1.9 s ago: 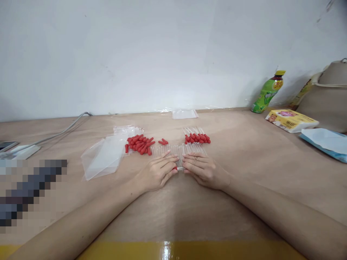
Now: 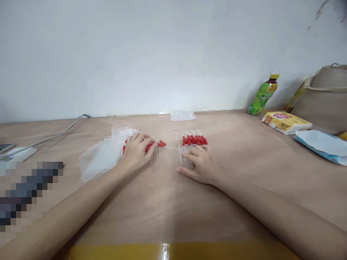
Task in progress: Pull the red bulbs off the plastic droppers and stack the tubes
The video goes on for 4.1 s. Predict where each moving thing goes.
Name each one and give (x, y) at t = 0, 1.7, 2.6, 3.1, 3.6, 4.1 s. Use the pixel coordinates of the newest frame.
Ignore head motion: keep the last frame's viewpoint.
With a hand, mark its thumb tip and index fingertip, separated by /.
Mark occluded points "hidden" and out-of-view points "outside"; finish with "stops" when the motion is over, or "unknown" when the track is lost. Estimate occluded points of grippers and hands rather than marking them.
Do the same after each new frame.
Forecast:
red rubber bulb: hidden (157, 149) (171, 163) (174, 167) (173, 170) (169, 170)
clear dropper tube: hidden (163, 139) (180, 163) (180, 167) stops
left hand: (155, 143)/(155, 143) (156, 150)/(155, 153) (169, 166)/(170, 163) (174, 169)/(177, 165) (173, 172)/(174, 171) (164, 170)/(168, 169)
right hand: (179, 170)/(182, 157) (184, 171)/(185, 152) (184, 165)/(180, 160) (182, 169)/(177, 164) (183, 173)/(178, 170) (191, 169)/(182, 166)

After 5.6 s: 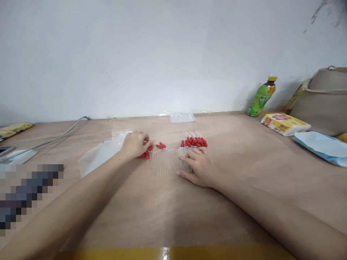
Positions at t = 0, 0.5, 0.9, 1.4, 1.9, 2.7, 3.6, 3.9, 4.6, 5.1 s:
red rubber bulb: (183, 144) (183, 144) (182, 143) (160, 146) (170, 166) (172, 170) (158, 169) hidden hidden hidden
clear dropper tube: hidden hidden hidden (171, 136) (179, 166) (179, 170) (185, 162) (184, 154) (187, 152) hidden
left hand: (152, 141)/(147, 143) (181, 142)/(177, 143) (181, 142)/(177, 145) (159, 149)/(157, 151) (165, 168)/(167, 166) (173, 172)/(176, 170) (161, 172)/(162, 174) (146, 150)/(150, 150) (147, 146)/(144, 147) (175, 175)/(172, 156)
right hand: (178, 173)/(179, 160) (186, 163)/(188, 165) (187, 162)/(188, 165) (187, 161)/(187, 145) (183, 168)/(179, 164) (181, 174)/(176, 169) (192, 167)/(184, 162) (190, 161)/(184, 155) (192, 158)/(185, 154) (189, 154)/(185, 152)

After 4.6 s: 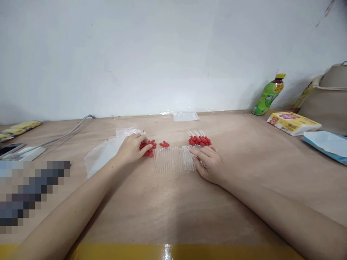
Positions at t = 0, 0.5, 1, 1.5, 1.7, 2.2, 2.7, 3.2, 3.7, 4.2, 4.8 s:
red rubber bulb: hidden hidden hidden (190, 142) (191, 141) (191, 138) (174, 150) (171, 168) (176, 171) (176, 173) (173, 174)
clear dropper tube: hidden hidden hidden hidden hidden hidden (180, 139) (184, 169) (183, 170) (182, 173) (182, 174)
left hand: (151, 145)/(147, 145) (178, 173)/(176, 154) (180, 171)/(175, 147) (178, 156)/(178, 145) (190, 141)/(185, 143) (196, 135)/(190, 142) (174, 152)/(170, 155) (167, 170)/(167, 169) (177, 173)/(181, 167) (175, 174)/(178, 173) (171, 174)/(174, 174)
right hand: (196, 157)/(189, 152) (193, 152)/(188, 150) (175, 163)/(179, 158) (191, 161)/(192, 161) (194, 165)/(192, 164) (194, 164)/(192, 165) (196, 160)/(193, 147) (186, 172)/(182, 164) (184, 172)/(179, 168) (185, 174)/(179, 171) (192, 176)/(185, 173)

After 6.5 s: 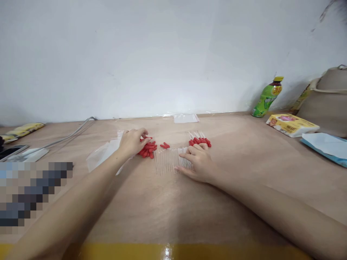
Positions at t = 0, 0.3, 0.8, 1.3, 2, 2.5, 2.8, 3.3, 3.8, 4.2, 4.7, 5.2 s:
red rubber bulb: hidden (191, 143) (191, 143) (195, 139) (172, 165) (175, 166) (176, 170) (176, 172) (175, 174) (164, 159) (160, 151) hidden
clear dropper tube: hidden hidden hidden hidden (186, 165) (185, 167) (183, 170) (183, 173) (184, 175) (192, 157) (205, 146) (200, 150)
left hand: (149, 138)/(147, 135) (156, 140)/(153, 140) (179, 138)/(177, 139) (201, 141)/(197, 140) (164, 167)/(170, 163) (176, 174)/(179, 163) (178, 171)/(179, 168) (177, 173)/(179, 172) (176, 177)/(177, 176) (162, 162)/(167, 157) (159, 156)/(161, 155) unknown
right hand: (177, 168)/(181, 159) (187, 170)/(189, 163) (190, 168)/(192, 164) (190, 168)/(191, 164) (188, 166)/(186, 155) (188, 168)/(187, 167) (183, 173)/(180, 166) (185, 175)/(182, 172) (191, 178)/(185, 174) (198, 160)/(194, 157) (209, 150)/(204, 147) (204, 154)/(198, 151)

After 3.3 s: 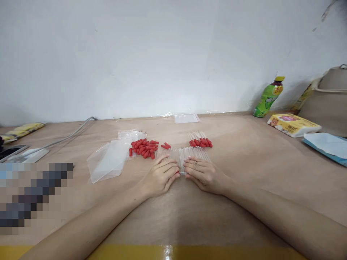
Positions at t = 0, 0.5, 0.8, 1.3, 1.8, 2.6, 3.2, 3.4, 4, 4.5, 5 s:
red rubber bulb: (178, 173) (177, 175) (165, 159) (162, 151) hidden hidden hidden hidden hidden hidden hidden
clear dropper tube: (184, 173) (186, 176) (193, 158) (206, 146) (202, 150) hidden hidden hidden hidden hidden hidden
red rubber bulb: hidden hidden hidden hidden hidden hidden (193, 141) (194, 141) (169, 166) (177, 173) (176, 176)
clear dropper tube: hidden hidden hidden hidden hidden hidden hidden hidden (183, 163) (183, 173) (183, 176)
left hand: (178, 174)/(180, 173) (177, 178)/(179, 176) (163, 162)/(168, 157) (160, 156)/(162, 155) unknown
right hand: (187, 176)/(183, 172) (192, 179)/(186, 174) (200, 160)/(196, 157) (211, 150)/(206, 147) (206, 154)/(200, 151) (191, 160)/(191, 153) (211, 145)/(209, 146) (209, 146)/(207, 147) (191, 172)/(188, 156) (185, 175)/(182, 172) (187, 180)/(183, 177)

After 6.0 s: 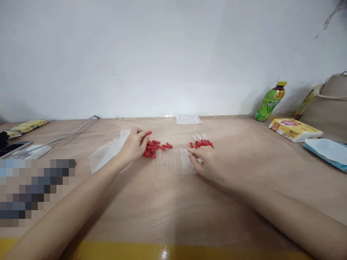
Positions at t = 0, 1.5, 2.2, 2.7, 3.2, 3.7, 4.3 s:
red rubber bulb: hidden (202, 142) (193, 153) (190, 173) (187, 177) (211, 156) (214, 151)
clear dropper tube: hidden hidden (182, 151) (180, 173) (180, 177) (163, 156) (168, 152)
row of clear tubes: (176, 162) (190, 161) (185, 160) stops
left hand: (150, 137)/(153, 134) (194, 176)/(189, 152) (169, 167)/(174, 152) (176, 174)/(179, 172) (177, 178)/(180, 178) (162, 162)/(166, 161) (164, 159)/(170, 153)
right hand: (191, 154)/(185, 153) (197, 143)/(201, 146) (199, 153)/(198, 154) (187, 178)/(185, 167) (190, 178)/(184, 175) (211, 160)/(206, 154) (215, 152)/(215, 153)

